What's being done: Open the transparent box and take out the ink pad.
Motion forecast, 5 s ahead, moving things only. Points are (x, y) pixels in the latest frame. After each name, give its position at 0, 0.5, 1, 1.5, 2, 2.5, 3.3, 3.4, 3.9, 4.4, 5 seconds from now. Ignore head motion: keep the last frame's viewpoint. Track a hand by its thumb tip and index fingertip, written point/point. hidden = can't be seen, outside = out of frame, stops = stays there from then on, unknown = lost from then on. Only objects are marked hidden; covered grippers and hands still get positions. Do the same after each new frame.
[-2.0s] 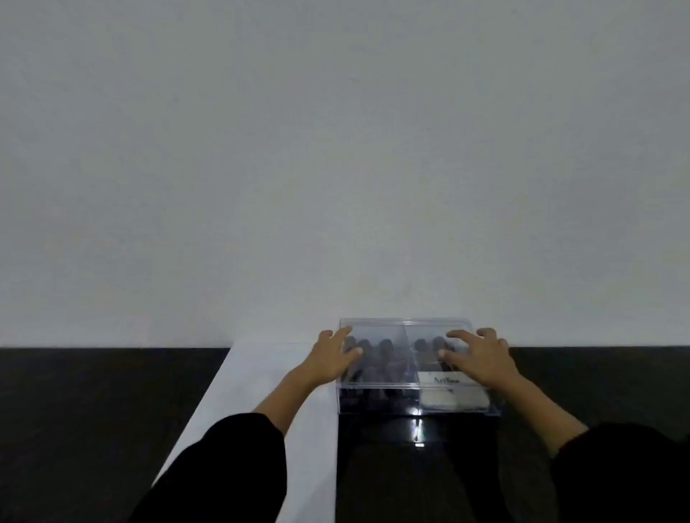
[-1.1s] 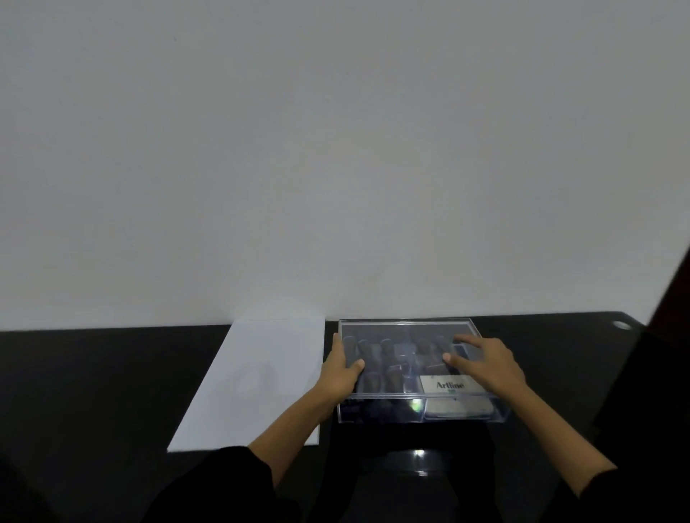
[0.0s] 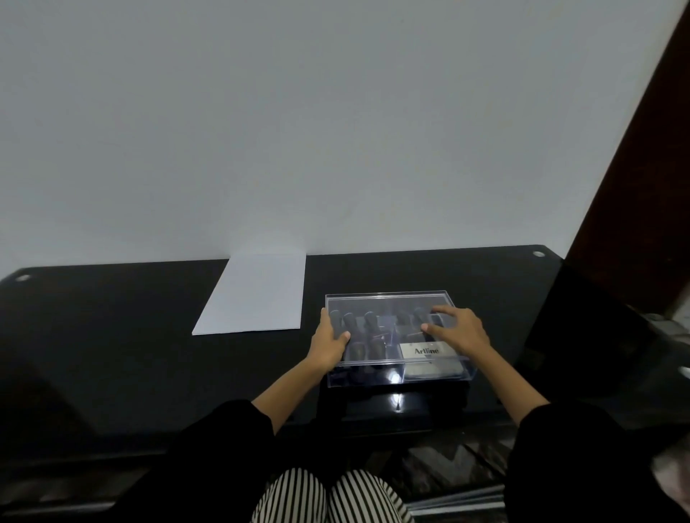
clear plastic box lid: (394, 328) (392, 332) (393, 331) (390, 295) (380, 266) (377, 282) (376, 291) stops
left hand: (347, 333)/(323, 306) (345, 340)/(321, 313) (344, 340)/(327, 319) (341, 304)/(330, 286) (339, 266)/(331, 254) (339, 282)/(329, 274) (341, 286)/(323, 280) (341, 285)/(324, 281) (329, 279)/(337, 278) (252, 273)/(260, 272) (224, 289)/(216, 284)
right hand: (422, 327)/(432, 310) (421, 331)/(430, 314) (422, 326)/(431, 307) (420, 283)/(429, 268) (405, 259)/(413, 249) (397, 273)/(405, 265) (395, 282)/(404, 273) (395, 283)/(405, 273) (397, 279)/(406, 267) (314, 266)/(318, 252) (291, 286)/(300, 276)

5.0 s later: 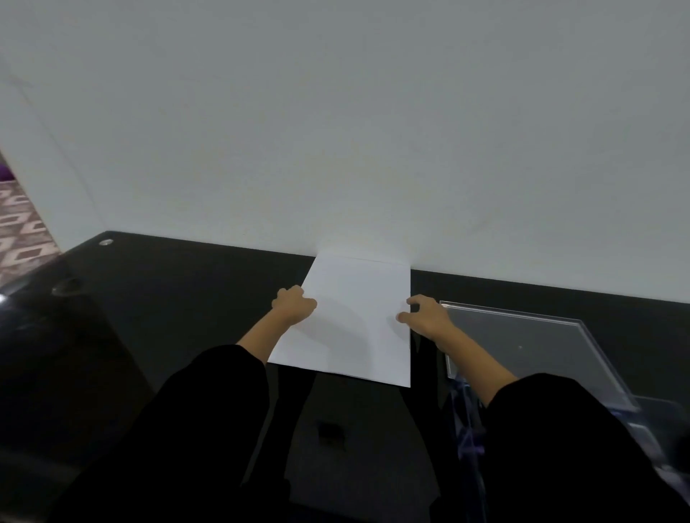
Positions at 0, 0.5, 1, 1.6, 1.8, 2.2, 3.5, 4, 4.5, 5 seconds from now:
stack of white paper: (354, 316) (356, 322) (356, 295) (363, 366) (361, 406) (364, 434) stops
left hand: (310, 302)/(300, 291) (305, 306)/(293, 298) (297, 289)/(303, 274) (289, 343)/(290, 326) (288, 374)/(284, 347) (297, 406)/(297, 375) (599, 438)/(603, 417) (652, 517)/(639, 465) outside/(635, 461) outside/(636, 457)
right hand: (398, 315)/(408, 301) (397, 318)/(411, 312) (398, 307)/(419, 297) (440, 363)/(445, 342) (443, 406)/(449, 385) (435, 440)/(441, 408) outside/(670, 451) outside outside/(685, 495) outside

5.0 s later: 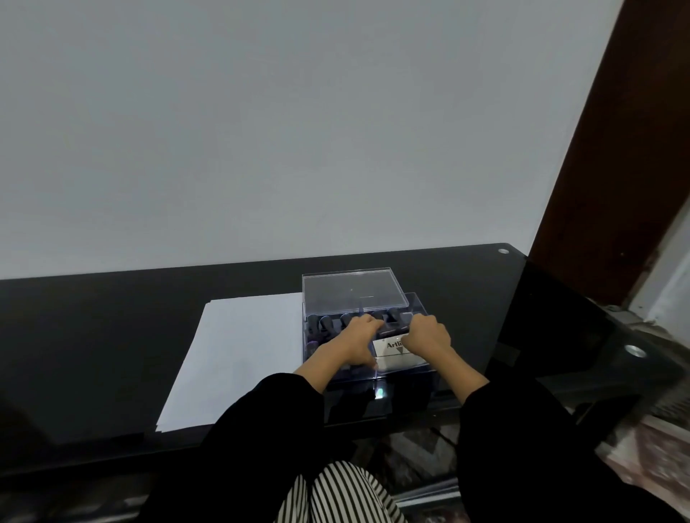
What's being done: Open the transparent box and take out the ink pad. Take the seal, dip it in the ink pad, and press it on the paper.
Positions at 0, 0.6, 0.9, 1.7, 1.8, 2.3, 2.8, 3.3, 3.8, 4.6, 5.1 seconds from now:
Artline ink pad: (398, 352) (403, 329) (410, 331) (397, 393) (397, 393) (393, 390) (389, 384) (388, 375) stops
left hand: (379, 366)/(382, 317) (389, 357)/(385, 318) (402, 356)/(395, 309) (392, 415)/(385, 383) (392, 412)/(385, 382) (370, 380)/(369, 380) (370, 356)/(367, 361) (369, 342)/(367, 344) (372, 324)/(365, 322) (348, 318)/(348, 325) (323, 309)/(341, 303)
right hand: (410, 337)/(416, 328) (417, 319)/(422, 310) (421, 328)/(423, 322) (391, 398)/(403, 387) (390, 407)/(402, 388) (382, 370)/(404, 379) (409, 360)/(411, 362) (406, 350)/(409, 357) (417, 349)/(417, 356) (402, 304)/(405, 303) (346, 313)/(360, 310)

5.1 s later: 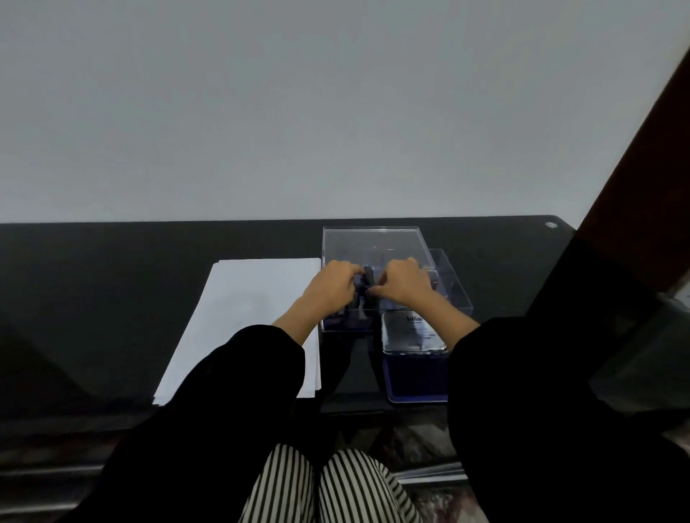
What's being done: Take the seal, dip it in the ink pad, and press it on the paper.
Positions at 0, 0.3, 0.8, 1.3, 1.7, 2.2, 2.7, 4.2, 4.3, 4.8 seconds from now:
black stamp with purple top: hidden (360, 287) (359, 287) (423, 297) (434, 356) (437, 365) (431, 359) (428, 357) (426, 348) (332, 237)
left hand: (343, 280)/(363, 275) (341, 289)/(359, 283) (342, 281)/(362, 275) (359, 295)/(376, 290) (394, 397)/(372, 335) (415, 415)/(388, 333) (408, 401)/(380, 325) (409, 399)/(391, 330) (397, 359)/(380, 322) (283, 237)/(293, 233)
right hand: (369, 287)/(385, 284) (366, 285)/(372, 274) (364, 292)/(377, 286) (412, 294)/(417, 276) (419, 357)/(423, 342) (424, 365)/(431, 348) (423, 359)/(425, 352) (420, 358)/(426, 354) (416, 347)/(425, 344) (321, 232)/(322, 220)

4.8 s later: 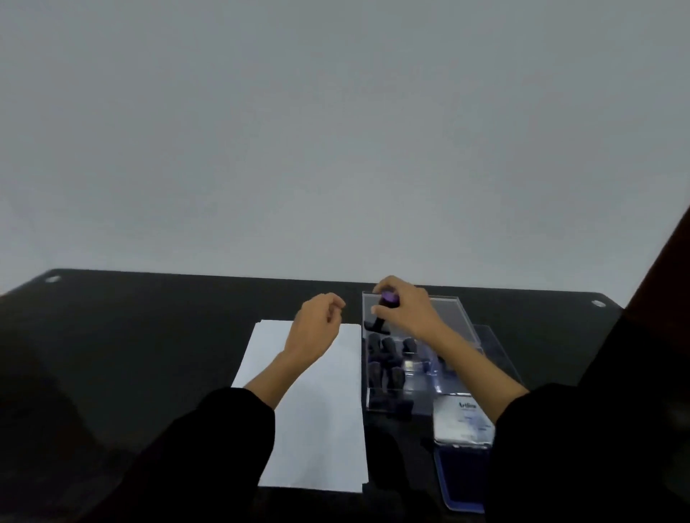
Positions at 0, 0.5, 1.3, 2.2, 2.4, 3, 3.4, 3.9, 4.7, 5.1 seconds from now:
black stamp with purple top: (384, 312) (355, 306) (350, 316) (349, 318) (348, 318) (348, 319) (348, 319) (360, 305) (398, 307) (457, 344)
left hand: (335, 307)/(344, 304) (334, 327)/(336, 313) (346, 339)/(337, 319) (347, 339)/(338, 319) (347, 340)/(338, 320) (348, 338)/(338, 321) (348, 339)/(339, 319) (339, 336)/(330, 317) (372, 326)/(371, 310) (420, 358)/(422, 338)
right hand: (374, 306)/(374, 293) (346, 303)/(349, 302) (344, 310)/(345, 309) (345, 311)/(346, 309) (345, 311)/(346, 310) (344, 311)/(346, 309) (344, 311)/(346, 308) (356, 301)/(354, 302) (391, 301)/(392, 300) (448, 339)/(447, 336)

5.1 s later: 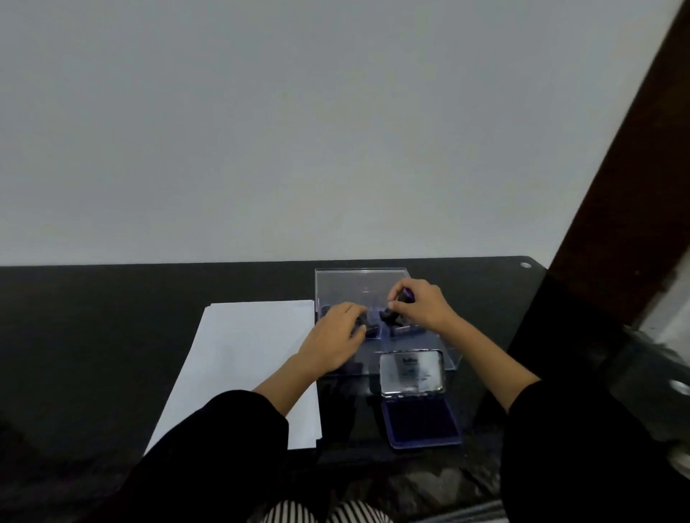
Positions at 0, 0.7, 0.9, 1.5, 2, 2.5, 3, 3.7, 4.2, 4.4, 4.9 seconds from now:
black stamp with purple top: (399, 306) (429, 403) (424, 406) (418, 401) (419, 403) (418, 404) (417, 404) (368, 303) (304, 285) (304, 292) (301, 299)
left hand: (365, 321)/(368, 304) (404, 440)/(379, 386) (404, 447)/(376, 391) (403, 448)/(376, 392) (404, 450)/(376, 392) (403, 449)/(376, 392) (403, 450)/(376, 393) (305, 292)/(307, 297) (282, 298)/(286, 288) (285, 310)/(283, 296) (287, 315)/(280, 297)
right hand: (391, 302)/(390, 300) (422, 405)/(416, 401) (420, 406)/(414, 404) (420, 400)/(410, 394) (415, 402)/(412, 401) (416, 405)/(414, 402) (415, 404)/(413, 401) (357, 296)/(364, 300) (302, 278)/(302, 285) (302, 285)/(306, 290) (300, 292)/(301, 300)

